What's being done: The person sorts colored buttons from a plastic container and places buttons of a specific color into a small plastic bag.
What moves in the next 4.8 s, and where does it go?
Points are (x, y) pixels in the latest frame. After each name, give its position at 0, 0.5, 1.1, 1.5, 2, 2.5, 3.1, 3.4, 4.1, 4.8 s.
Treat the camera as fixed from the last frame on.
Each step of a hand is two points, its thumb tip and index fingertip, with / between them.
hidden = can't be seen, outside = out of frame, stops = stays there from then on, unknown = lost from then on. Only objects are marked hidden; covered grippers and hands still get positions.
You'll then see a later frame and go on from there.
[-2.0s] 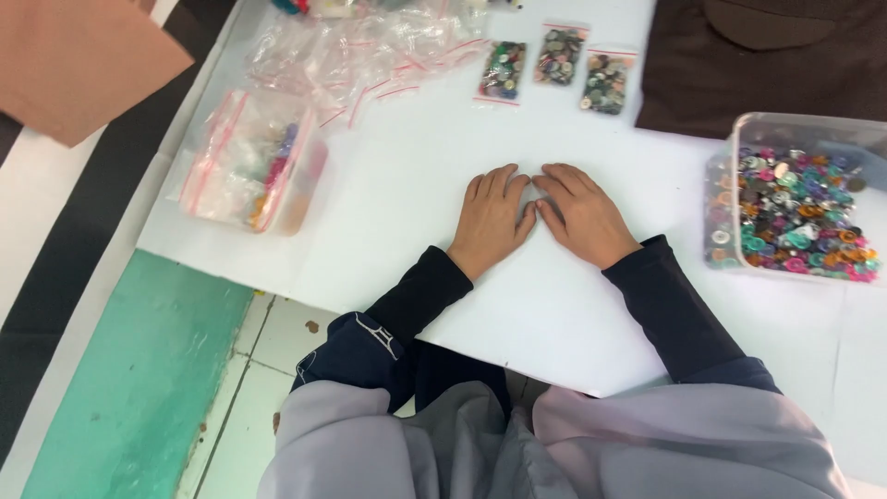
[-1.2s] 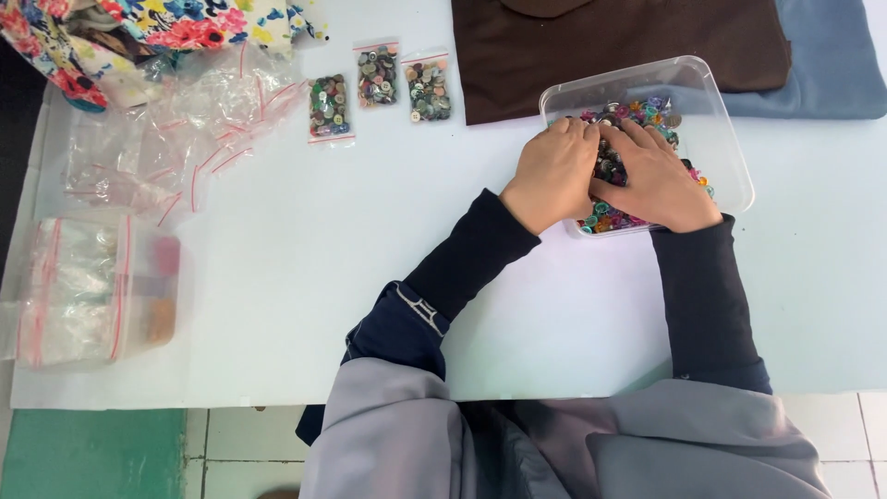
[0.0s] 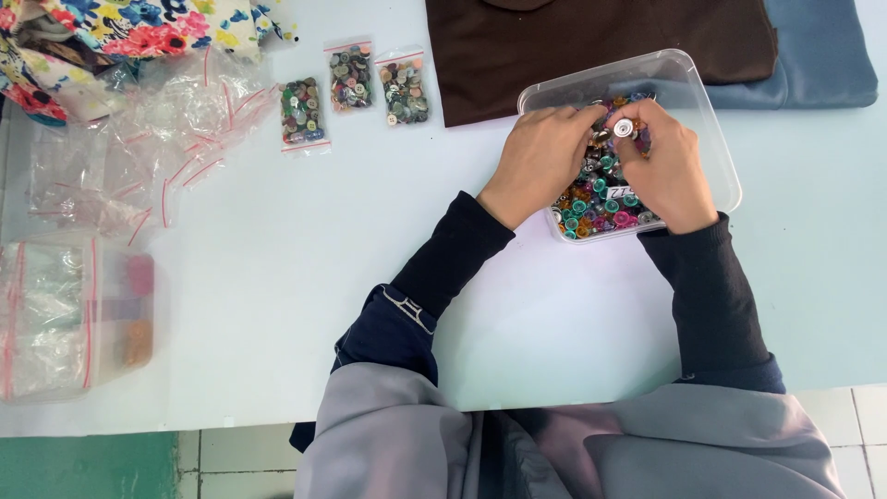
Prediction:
orange button: hidden hidden hidden hidden hidden (506, 144) (423, 182) (429, 177) (424, 178) (417, 184)
left hand: (585, 132)/(601, 111) (563, 191)/(556, 182) (562, 180)/(559, 188) (570, 173)/(568, 142) (567, 142)/(579, 123) (515, 152)/(517, 135) (428, 194)/(432, 181) (434, 185)/(433, 172) (431, 185)/(432, 173) (540, 177)/(545, 155)
right hand: (624, 141)/(610, 125) (593, 166)/(590, 134) (574, 200)/(578, 181) (583, 164)/(581, 151) (596, 140)/(584, 121) (562, 168)/(541, 151) (466, 188)/(461, 183) (465, 171)/(459, 159) (466, 175)/(460, 166) (560, 154)/(526, 145)

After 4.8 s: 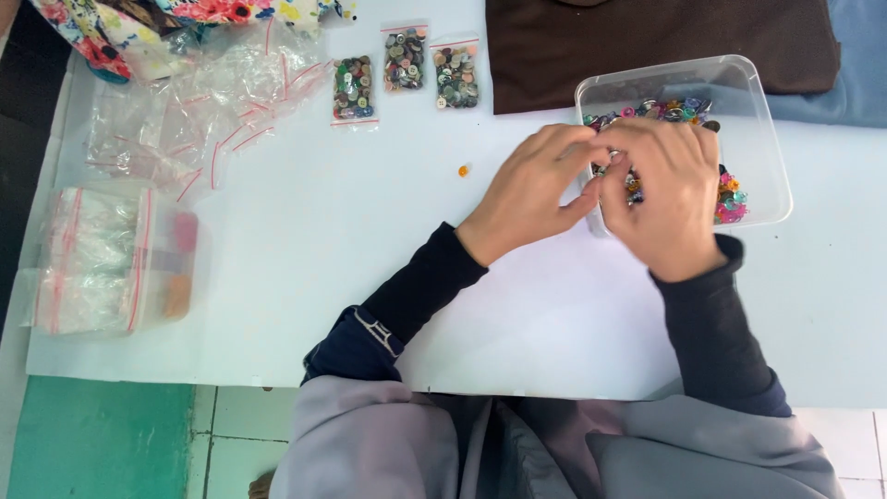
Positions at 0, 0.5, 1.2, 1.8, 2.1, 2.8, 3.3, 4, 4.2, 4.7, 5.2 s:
orange button: (463, 171) (463, 171) (463, 171) (463, 171) (463, 171) (463, 171) (468, 175) (476, 181) (479, 181) (474, 175) (474, 175)
orange button: hidden hidden hidden hidden (650, 170) (432, 168) (414, 187) hidden hidden hidden (408, 179)
left hand: (595, 180)/(604, 158) (603, 173)/(614, 194) (611, 163)/(631, 151) (615, 179)/(615, 206) (640, 177)/(638, 172) (434, 171)/(433, 160) (421, 196)/(423, 184) (424, 191)/(426, 181) (424, 191)/(426, 181) (425, 193)/(427, 180) (548, 207)/(544, 194)
right hand: (624, 158)/(591, 145) (640, 207)/(640, 191) (665, 169)/(642, 153) (660, 146)/(655, 144) (676, 143)/(667, 129) (480, 242)/(476, 239) (441, 186)/(444, 178) (481, 184)/(478, 176) (485, 186)/(478, 177) (492, 184)/(477, 159) (607, 173)/(595, 156)

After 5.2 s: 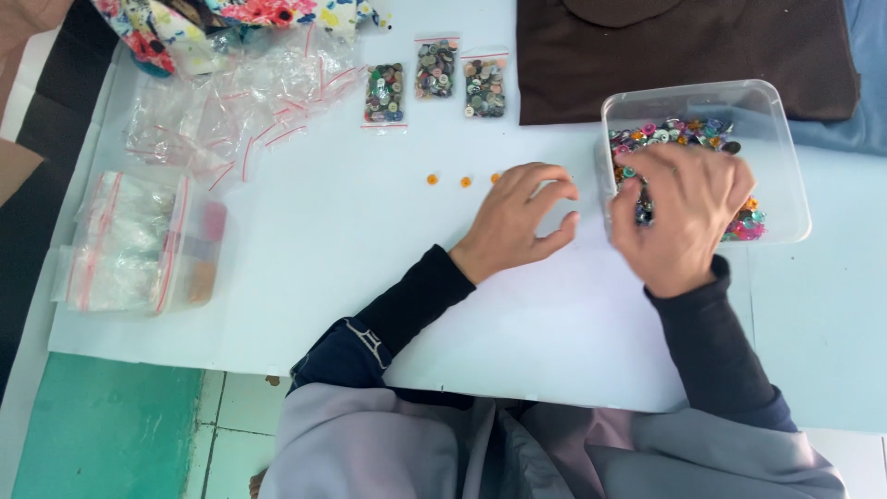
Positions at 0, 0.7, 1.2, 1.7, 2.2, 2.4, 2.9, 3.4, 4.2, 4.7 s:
orange button: hidden hidden hidden hidden hidden hidden (676, 122) (677, 127) (509, 185) (498, 189)
orange button: hidden hidden hidden hidden hidden hidden hidden hidden (556, 211) (534, 201)
left hand: (574, 210)/(571, 198) (630, 189)/(644, 166) (640, 163)/(657, 152) (673, 152)/(693, 111) (700, 162)/(693, 162) (694, 152)/(689, 153) (675, 134)/(695, 126) (692, 137)/(693, 131) (516, 190)/(518, 179) (506, 198)/(506, 190)
right hand: (636, 179)/(624, 162) (650, 214)/(660, 150) (685, 168)/(679, 139) (701, 151)/(702, 125) (700, 145)/(700, 123) (719, 136)/(705, 123) (710, 144)/(697, 116) (684, 147)/(708, 130) (563, 222)/(555, 213) (538, 199)/(537, 197)

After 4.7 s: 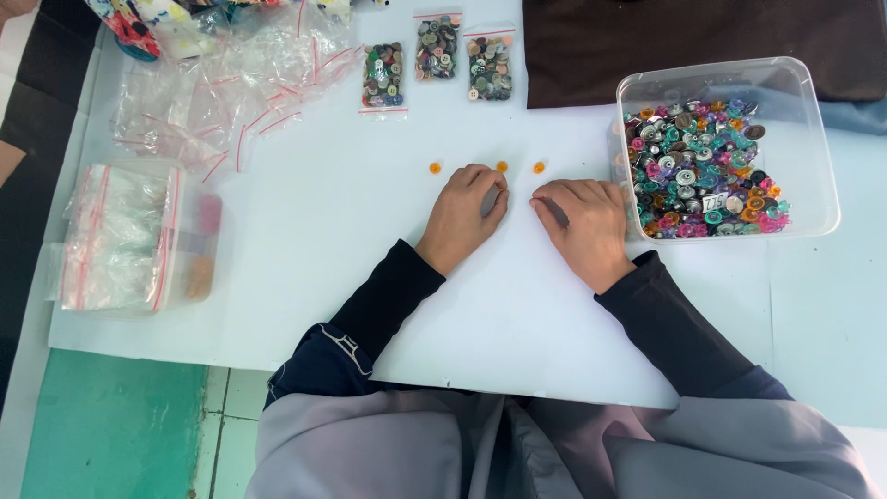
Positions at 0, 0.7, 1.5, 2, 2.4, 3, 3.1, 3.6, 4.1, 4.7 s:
orange button: (534, 200) (541, 189) (532, 179) stops
left hand: (504, 195)/(504, 187) (499, 190)/(497, 184) (503, 181)/(504, 169) (631, 212)/(657, 183) (636, 192)/(641, 192) (637, 169)/(666, 138) (629, 187)/(658, 157) (626, 184)/(634, 200) (672, 158)/(668, 131) (615, 151)/(624, 181)
right hand: (537, 196)/(537, 195) (541, 197)/(542, 184) (536, 212)/(524, 202) (682, 195)/(666, 190) (632, 228)/(656, 196) (680, 174)/(681, 146) (666, 175)/(670, 156) (644, 218)/(658, 212) (705, 156)/(689, 152) (673, 200)/(666, 193)

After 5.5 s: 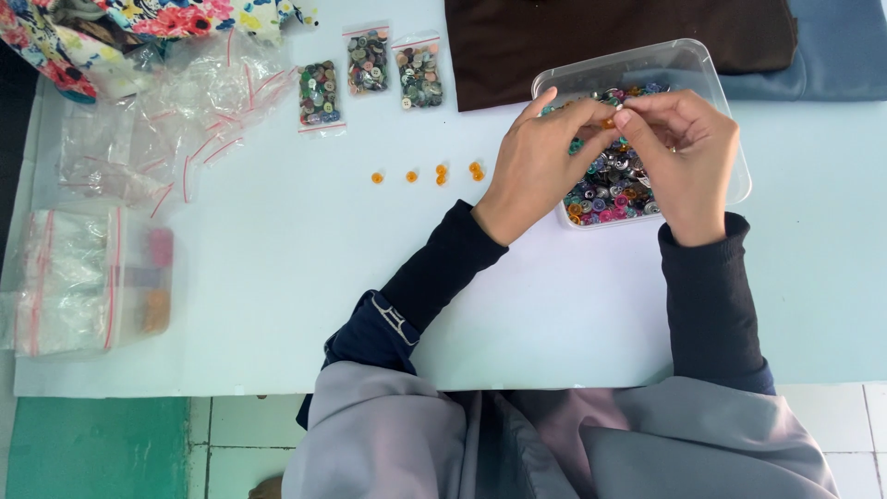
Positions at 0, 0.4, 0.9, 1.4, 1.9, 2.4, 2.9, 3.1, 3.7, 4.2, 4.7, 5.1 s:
orange button: (608, 123) (415, 160) (351, 194) (347, 189) (352, 186) (367, 186) stops
orange button: hidden (484, 198) (411, 199) (394, 181) stops
left hand: (615, 131)/(612, 125) (429, 159)/(430, 139) (374, 196)/(365, 189) (376, 193)/(369, 184) (378, 190)/(371, 183) (372, 191)/(366, 176) (551, 168)/(555, 136) (578, 196)/(583, 179) (566, 150)/(557, 155) (588, 123)/(605, 100) (593, 121)/(610, 102) (593, 120)/(608, 112)
right hand: (618, 111)/(624, 107) (491, 196)/(489, 186) (421, 198)/(425, 192) (409, 181)/(415, 172) (418, 178)/(425, 175) (426, 180)/(429, 170) (591, 152)/(582, 123) (612, 211)/(611, 135) (588, 185)/(596, 150) (617, 146)/(605, 113) (639, 132)/(608, 101) (647, 135)/(615, 97)

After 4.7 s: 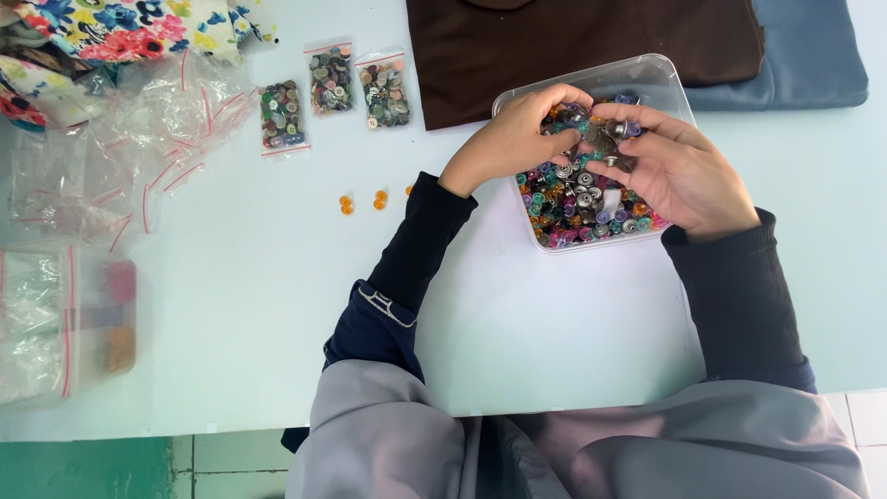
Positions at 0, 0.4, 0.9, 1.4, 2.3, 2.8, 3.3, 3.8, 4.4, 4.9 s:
orange button: hidden hidden (569, 108) hidden hidden (581, 100) (435, 156) (333, 209) (344, 201) hidden
orange button: hidden hidden (631, 125) (613, 135) (610, 133) (608, 122) hidden hidden (353, 197) hidden
left hand: (576, 132)/(593, 112) (576, 131)/(591, 121) (585, 115)/(601, 105) (593, 117)/(608, 110) (587, 97)/(579, 115) (593, 105)/(591, 103) (446, 162)/(439, 133) (340, 213)/(334, 205) (351, 209)/(335, 182) (319, 201)/(303, 171)
right hand: (622, 143)/(590, 112) (631, 147)/(597, 107) (632, 134)/(609, 108) (627, 131)/(616, 113) (613, 131)/(606, 124) (614, 131)/(598, 117) (502, 248)/(494, 239) (370, 228)/(363, 227) (362, 201)/(350, 190) (333, 197)/(312, 187)

